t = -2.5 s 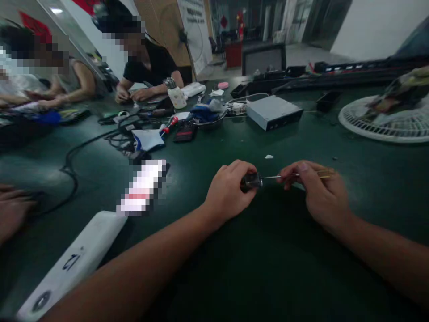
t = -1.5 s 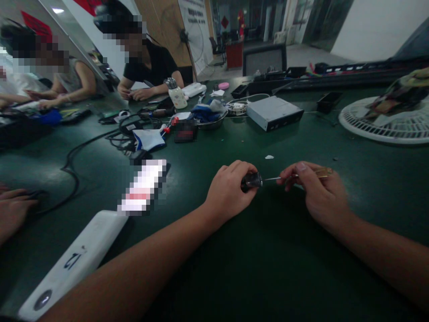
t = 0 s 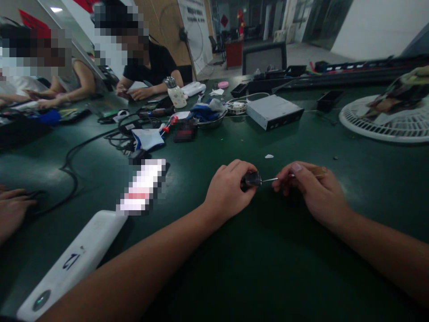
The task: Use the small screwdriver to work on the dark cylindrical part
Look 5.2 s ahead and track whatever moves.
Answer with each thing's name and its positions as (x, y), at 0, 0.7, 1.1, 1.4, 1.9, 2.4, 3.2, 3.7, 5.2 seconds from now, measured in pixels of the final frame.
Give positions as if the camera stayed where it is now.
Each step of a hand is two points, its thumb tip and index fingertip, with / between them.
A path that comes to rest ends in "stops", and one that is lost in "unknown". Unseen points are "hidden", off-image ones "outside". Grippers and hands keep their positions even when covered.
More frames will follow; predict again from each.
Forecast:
small screwdriver with amber handle: (295, 175) (285, 173) (282, 175) (283, 176) (293, 172) (293, 171) (288, 172) (295, 176) (299, 181)
dark cylindrical part: (251, 180) (249, 176) (248, 177) (248, 177) (254, 182) (258, 188) (260, 190) (247, 176) (252, 182)
left hand: (253, 184)/(256, 175) (253, 181)/(253, 169) (253, 180)/(253, 169) (253, 181)/(253, 169) (258, 187)/(259, 175) (264, 195)/(266, 184) (265, 195)/(270, 186) (251, 180)/(250, 169) (255, 186)/(257, 176)
right hand: (290, 163)/(279, 182) (272, 188)/(272, 177) (270, 192)/(271, 182) (270, 189)/(273, 183) (274, 188)/(284, 180) (275, 189)/(285, 182) (271, 189)/(278, 181) (303, 164)/(280, 172) (299, 163)/(283, 181)

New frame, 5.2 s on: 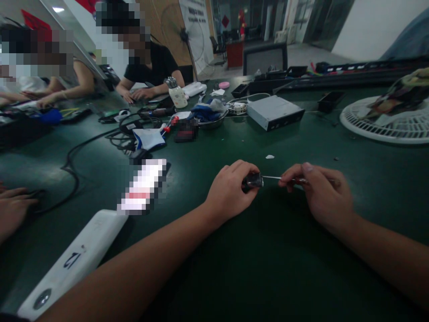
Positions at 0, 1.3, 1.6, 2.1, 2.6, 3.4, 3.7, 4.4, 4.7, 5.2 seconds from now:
small screwdriver with amber handle: (300, 181) (299, 181) (301, 180) (301, 181) (301, 182) (301, 188) (300, 187) (301, 183) (290, 170) (288, 169)
dark cylindrical part: (252, 182) (252, 180) (252, 180) (252, 180) (252, 180) (250, 178) (250, 179) (250, 178) (248, 173) (250, 171)
left hand: (255, 186)/(258, 176) (256, 183)/(257, 174) (256, 184)/(258, 175) (256, 184)/(258, 175) (256, 184)/(258, 175) (255, 183)/(256, 173) (255, 183)/(257, 173) (254, 182)/(255, 172) (255, 178)/(253, 165) (259, 176)/(255, 162)
right hand: (300, 163)/(284, 181) (294, 165)/(284, 184) (297, 165)/(285, 183) (298, 166)/(285, 184) (298, 167)/(284, 184) (297, 174)/(285, 191) (294, 172)/(285, 189) (304, 164)/(288, 184) (276, 177)/(276, 174) (277, 182)/(275, 175)

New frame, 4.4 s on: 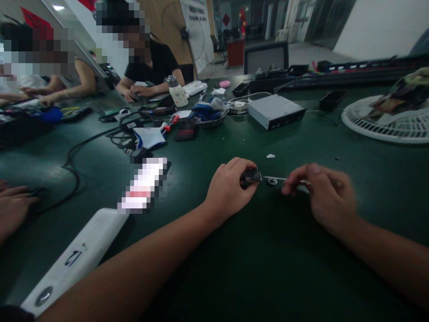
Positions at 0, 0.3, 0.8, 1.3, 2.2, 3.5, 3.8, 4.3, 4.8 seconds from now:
small screwdriver with amber handle: (302, 182) (290, 169) (288, 169) (300, 163) (292, 166) (302, 184) (300, 186) stops
dark cylindrical part: (250, 177) (249, 173) (251, 171) (258, 179) (263, 189) (251, 176) stops
left hand: (255, 181)/(255, 172) (255, 177)/(254, 165) (260, 176)/(255, 161) (264, 187)/(265, 171) (264, 192)/(271, 182) (258, 182)/(259, 170) (254, 181)/(256, 170) stops
right hand: (304, 163)/(289, 184) (276, 177)/(276, 174) (277, 181)/(276, 175) (276, 182)/(289, 170) (271, 186)/(281, 172) (310, 169)/(284, 185) (303, 168)/(284, 189) stops

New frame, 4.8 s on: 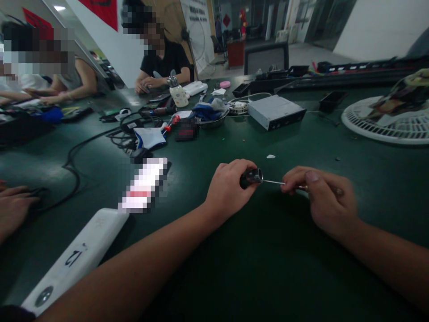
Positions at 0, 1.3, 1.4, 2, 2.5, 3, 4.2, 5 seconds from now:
small screwdriver with amber handle: (302, 188) (302, 186) (301, 182) (301, 184) (301, 186) (301, 182) (306, 175) (295, 168)
left hand: (255, 182)/(256, 172) (256, 182)/(257, 172) (257, 183)/(258, 173) (255, 182)/(256, 172) (255, 181)/(256, 171) (257, 182)/(257, 173) (258, 178)/(255, 166) (259, 174)/(252, 159)
right hand: (305, 171)/(286, 191) (305, 170)/(285, 189) (303, 168)/(284, 185) (300, 168)/(284, 188) (304, 169)/(287, 189) (303, 168)/(285, 184) (309, 164)/(294, 176) (282, 181)/(289, 179)

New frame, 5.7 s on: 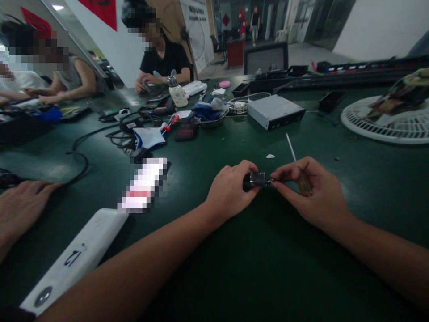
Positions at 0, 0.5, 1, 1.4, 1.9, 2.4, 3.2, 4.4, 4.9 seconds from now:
small screwdriver with amber handle: (299, 167) (294, 167) (290, 171) (290, 171) (299, 182) (301, 186) stops
dark cylindrical part: (255, 181) (260, 185) (263, 189) (259, 180) (248, 174) (251, 176) (254, 180) stops
left hand: (258, 186)/(257, 175) (263, 191)/(262, 182) (271, 198)/(267, 186) (267, 188)/(262, 176) (254, 179)/(250, 167) (257, 182)/(254, 171) (260, 186)/(258, 175) (257, 185)/(257, 174) (256, 188)/(260, 176)
right hand: (277, 184)/(293, 178) (274, 184)/(289, 178) (274, 184)/(284, 181) (274, 180)/(278, 177) (324, 165)/(284, 180) (305, 169)/(282, 187) (305, 165)/(285, 184) (304, 168)/(287, 190) (306, 164)/(289, 188)

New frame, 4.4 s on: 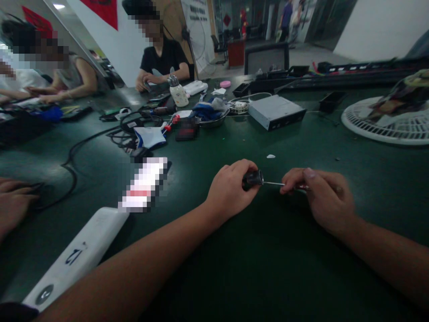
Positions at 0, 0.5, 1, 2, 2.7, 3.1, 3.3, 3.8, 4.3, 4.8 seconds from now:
small screwdriver with amber handle: (302, 187) (302, 185) (301, 188) (277, 181) (295, 171) (307, 184) (298, 176) (295, 178) (291, 180) (289, 179)
dark cylindrical part: (252, 180) (254, 183) (253, 181) (251, 176) (252, 188) (253, 188) (259, 184) (261, 191) stops
left hand: (257, 184)/(257, 174) (256, 187)/(260, 176) (255, 183)/(259, 175) (258, 180)/(252, 174) (267, 192)/(251, 188) (264, 190)/(252, 188) (266, 190)/(256, 186) (267, 196)/(260, 190) (267, 201)/(262, 193) (266, 199)/(263, 192)
right hand: (304, 168)/(286, 190) (305, 164)/(288, 187) (302, 171)/(286, 192) (274, 193)/(271, 192) (279, 184)/(284, 182) (285, 197)/(302, 196) (281, 191)/(294, 191) (275, 194)/(287, 192) (273, 200)/(281, 192) (273, 202)/(278, 194)

